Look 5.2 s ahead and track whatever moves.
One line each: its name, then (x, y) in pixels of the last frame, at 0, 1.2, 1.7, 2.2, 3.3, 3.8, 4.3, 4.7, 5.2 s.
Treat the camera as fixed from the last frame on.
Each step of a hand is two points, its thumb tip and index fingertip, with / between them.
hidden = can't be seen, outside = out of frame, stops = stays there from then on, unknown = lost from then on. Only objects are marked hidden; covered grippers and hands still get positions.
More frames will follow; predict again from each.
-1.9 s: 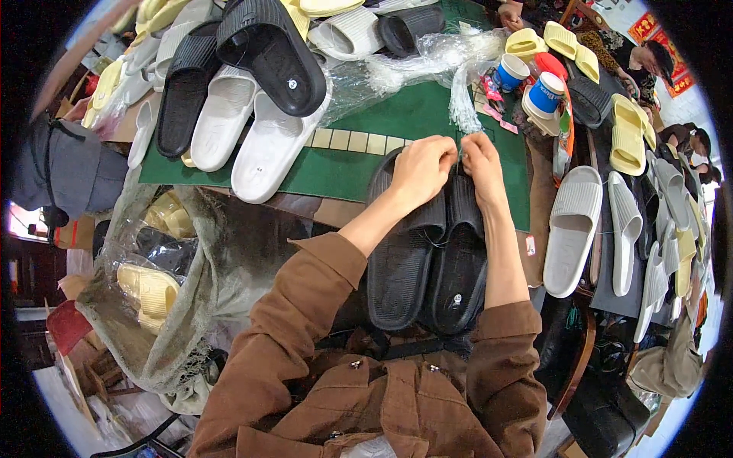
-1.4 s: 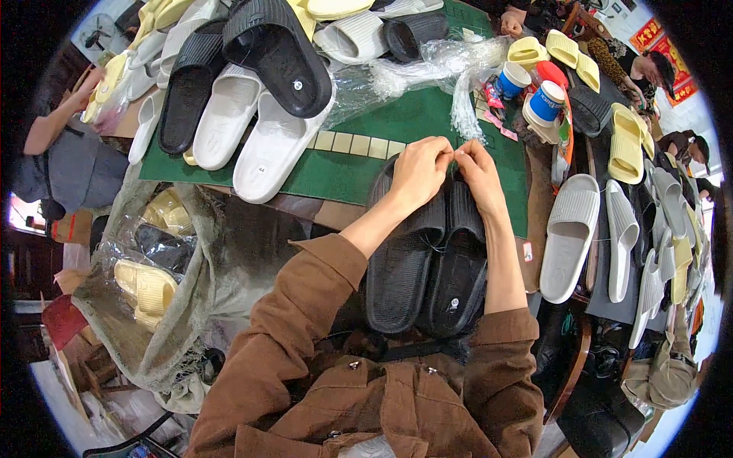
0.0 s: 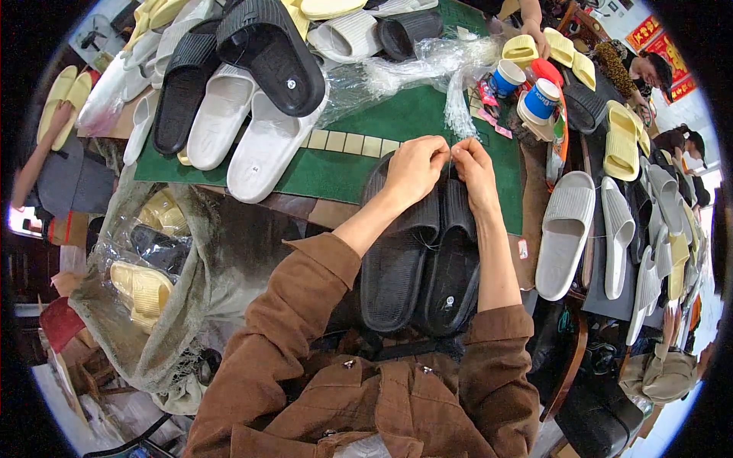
right hand: (454, 147)/(452, 152) (483, 134)/(477, 138) (457, 141)/(453, 137) (460, 143)/(462, 142) (467, 135)/(459, 127) (453, 141)/(448, 137) (453, 145)/(451, 144) (454, 145)/(451, 145) (454, 146)/(448, 149)

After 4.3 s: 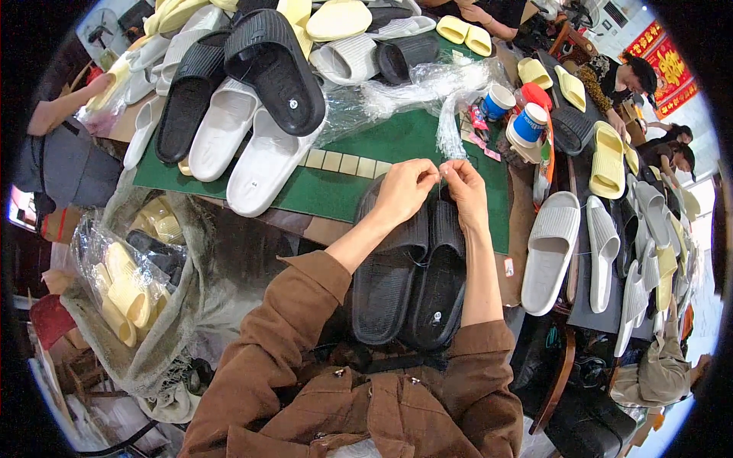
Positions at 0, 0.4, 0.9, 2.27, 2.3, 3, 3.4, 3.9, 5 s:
right hand: (443, 168)/(442, 167) (444, 168)/(441, 167) (444, 169)/(438, 172) (441, 172)/(439, 174) (441, 172)/(439, 175) (447, 165)/(442, 169) (461, 163)/(456, 167) (455, 167)/(449, 159) (439, 167)/(433, 152)

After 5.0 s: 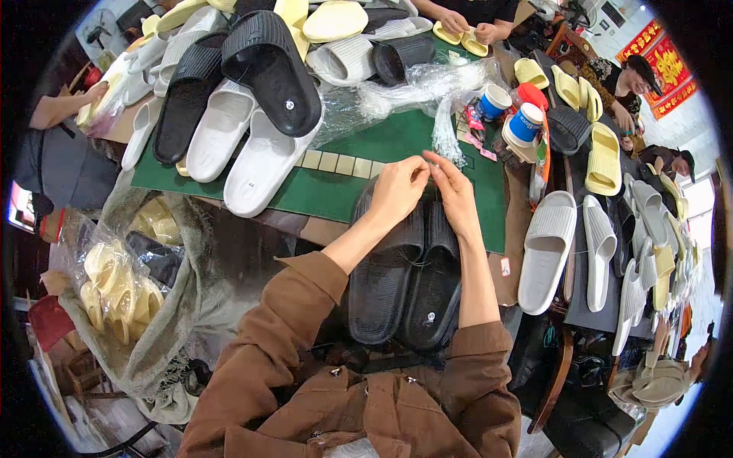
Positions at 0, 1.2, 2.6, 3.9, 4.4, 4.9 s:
thin clear plastic loop fastener: (431, 169) (437, 173) (438, 179) (443, 182) (436, 179) (433, 178)
left hand: (425, 171)/(423, 172) (427, 170)/(427, 174) (431, 180)/(426, 178) (437, 188)/(434, 186) (431, 179)/(428, 177) (429, 178)/(424, 175)
right hand: (435, 167)/(429, 152) (452, 164)/(445, 150) (442, 168)/(441, 173) (440, 168)/(438, 173) (440, 171)/(440, 177) (436, 176)/(438, 182)

